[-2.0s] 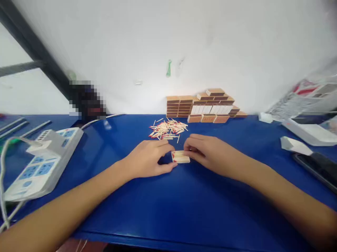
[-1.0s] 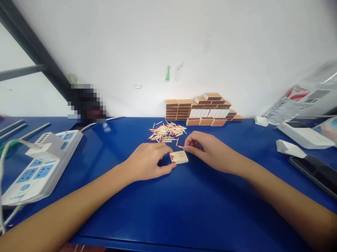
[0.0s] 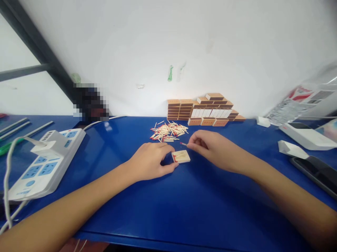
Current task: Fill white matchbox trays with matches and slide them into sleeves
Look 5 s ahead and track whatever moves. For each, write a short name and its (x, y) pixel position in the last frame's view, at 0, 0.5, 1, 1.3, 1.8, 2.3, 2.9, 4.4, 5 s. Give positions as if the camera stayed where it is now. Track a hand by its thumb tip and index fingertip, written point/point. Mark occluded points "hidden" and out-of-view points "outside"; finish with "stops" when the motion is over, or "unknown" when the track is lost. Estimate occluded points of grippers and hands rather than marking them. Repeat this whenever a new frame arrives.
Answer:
white matchbox tray with matches: (181, 157) (193, 182) (190, 175) (190, 177) (182, 163) (175, 155) (177, 159) (173, 152) (172, 152)
red-tipped match: hidden hidden hidden hidden hidden hidden hidden (174, 143) (172, 151)
left hand: (176, 164)/(175, 155) (184, 190)/(184, 178) (183, 183)/(180, 174) (183, 184)/(180, 174) (176, 171)/(174, 164) (170, 163)/(168, 156) (172, 166)/(170, 159) (168, 159)/(166, 153) (168, 159)/(165, 152)
right hand: (189, 145)/(191, 149) (176, 142)/(178, 144) (170, 141)/(175, 146) (163, 141)/(167, 146) (170, 137)/(175, 143) (173, 145)/(178, 149) (170, 140)/(174, 141) (178, 142)/(182, 145) (177, 149)/(180, 153)

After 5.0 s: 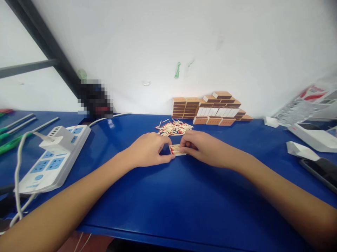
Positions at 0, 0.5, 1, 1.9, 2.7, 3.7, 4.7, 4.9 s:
left hand: (173, 156)/(170, 150) (173, 156)/(170, 150) (172, 155)/(169, 149) (173, 155)/(169, 151) (174, 158)/(169, 152) (174, 159)/(165, 155) (174, 158)/(172, 152) (173, 158)/(171, 152)
right hand: (183, 147)/(185, 151) (179, 134)/(182, 136) (180, 135)/(183, 137) (180, 147)/(181, 149) (179, 150)/(181, 153) (181, 151)/(177, 158) (191, 149)/(196, 152) (188, 153)/(194, 155)

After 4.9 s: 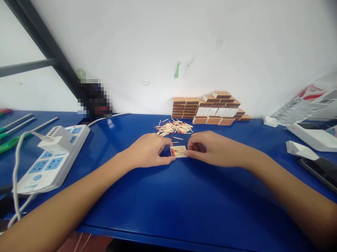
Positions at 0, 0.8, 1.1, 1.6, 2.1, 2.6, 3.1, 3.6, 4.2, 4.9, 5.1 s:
red-tipped match: (177, 138) (177, 138) (177, 138) (176, 138) (176, 138) (175, 148) hidden hidden hidden hidden hidden
red-tipped match: hidden hidden hidden hidden hidden hidden hidden hidden hidden (181, 162) (184, 155)
left hand: (173, 158)/(171, 152) (173, 160)/(171, 153) (170, 159)/(168, 153) (169, 159)/(166, 153) (169, 158)/(165, 152) (169, 157)/(165, 151) (170, 162)/(167, 154) (167, 156)/(164, 150) (176, 157)/(174, 150) (172, 152)/(171, 146) (173, 154)/(172, 149)
right hand: (188, 152)/(194, 155) (180, 142)/(183, 145) (178, 141)/(181, 143) (181, 137)/(183, 139) (182, 136)/(183, 138) (181, 144)/(183, 147) (174, 143)/(176, 145) (179, 134)/(181, 137) (203, 131)/(205, 134) (187, 163)/(189, 166) (191, 154)/(193, 158)

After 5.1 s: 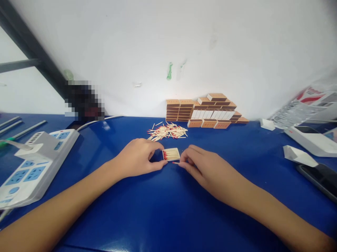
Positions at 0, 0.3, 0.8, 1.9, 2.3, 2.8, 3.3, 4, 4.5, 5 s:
white matchbox tray with matches: (171, 154) (174, 159) (173, 152) (174, 158) (177, 163) (172, 158) (172, 157) (172, 158) (172, 157) (174, 156)
red-tipped match: hidden hidden hidden hidden hidden (179, 138) (181, 141) (171, 156) hidden hidden
left hand: (165, 162)/(164, 156) (166, 167)/(166, 161) (167, 162)/(166, 152) (167, 165)/(167, 157) (169, 169)/(169, 161) (165, 165)/(163, 160) (166, 164)/(164, 158) (165, 165)/(163, 159) (166, 164)/(164, 158) (168, 165)/(167, 157)
right hand: (183, 162)/(185, 167) (178, 163)/(180, 166) (187, 154)/(184, 156) (187, 148)/(190, 153) (189, 143)/(190, 144) (183, 138)/(183, 138) (185, 140)/(187, 142) (174, 155)/(175, 156) (177, 152)/(178, 155) (188, 135)/(190, 137)

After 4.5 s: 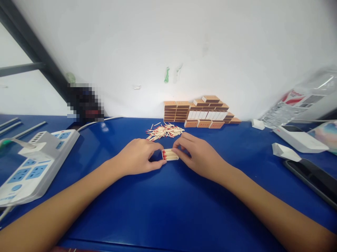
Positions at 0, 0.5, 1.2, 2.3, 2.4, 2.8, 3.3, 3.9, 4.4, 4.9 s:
white matchbox tray with matches: (170, 155) (172, 153) (167, 151) (173, 152) (173, 154) (175, 153) (169, 138) (169, 135) (170, 145) (182, 97)
orange-brown matchbox sleeve: (230, 115) (230, 115) (230, 115) (230, 115) (230, 115) (230, 115) (192, 125) (183, 130) (171, 144) (182, 97)
left hand: (164, 161)/(163, 155) (167, 162)/(165, 154) (162, 158)/(161, 152) (165, 160)/(166, 150) (166, 161)/(166, 152) (168, 161)/(168, 154) (163, 147)/(161, 139) (164, 145)/(164, 132) (171, 158)/(167, 142) (177, 102)/(177, 97)
right hand: (175, 150)/(175, 152) (185, 134)/(187, 136) (193, 138)/(194, 141) (208, 122)/(208, 124) (234, 109)/(235, 114) (228, 115)/(233, 120) (199, 120)/(203, 129) (191, 128)/(186, 125) (178, 144)/(169, 140) (195, 129)/(194, 133)

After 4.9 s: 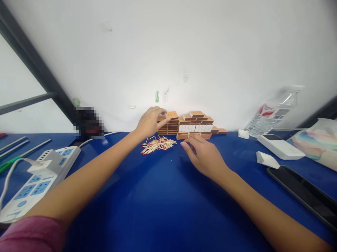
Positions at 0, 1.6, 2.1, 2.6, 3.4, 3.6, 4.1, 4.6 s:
empty white matchbox tray: (262, 157) (235, 141) (235, 151) (186, 148) (170, 159) (168, 158) (171, 154) (164, 167)
empty white matchbox tray: (271, 161) (239, 146) (222, 157) stops
left hand: (168, 119)/(167, 115) (155, 170)/(154, 168) (157, 172)/(155, 171) (156, 171)/(155, 170) (156, 169)/(158, 163) (156, 168)/(158, 162) (156, 163)/(158, 147) (165, 182)/(163, 168)
right hand: (183, 143)/(184, 146) (231, 144)/(239, 139) (224, 147)/(229, 142) (191, 152)/(191, 146) (169, 160)/(178, 157) (169, 159)/(177, 158) (174, 150)/(180, 161) (167, 164)/(182, 178)

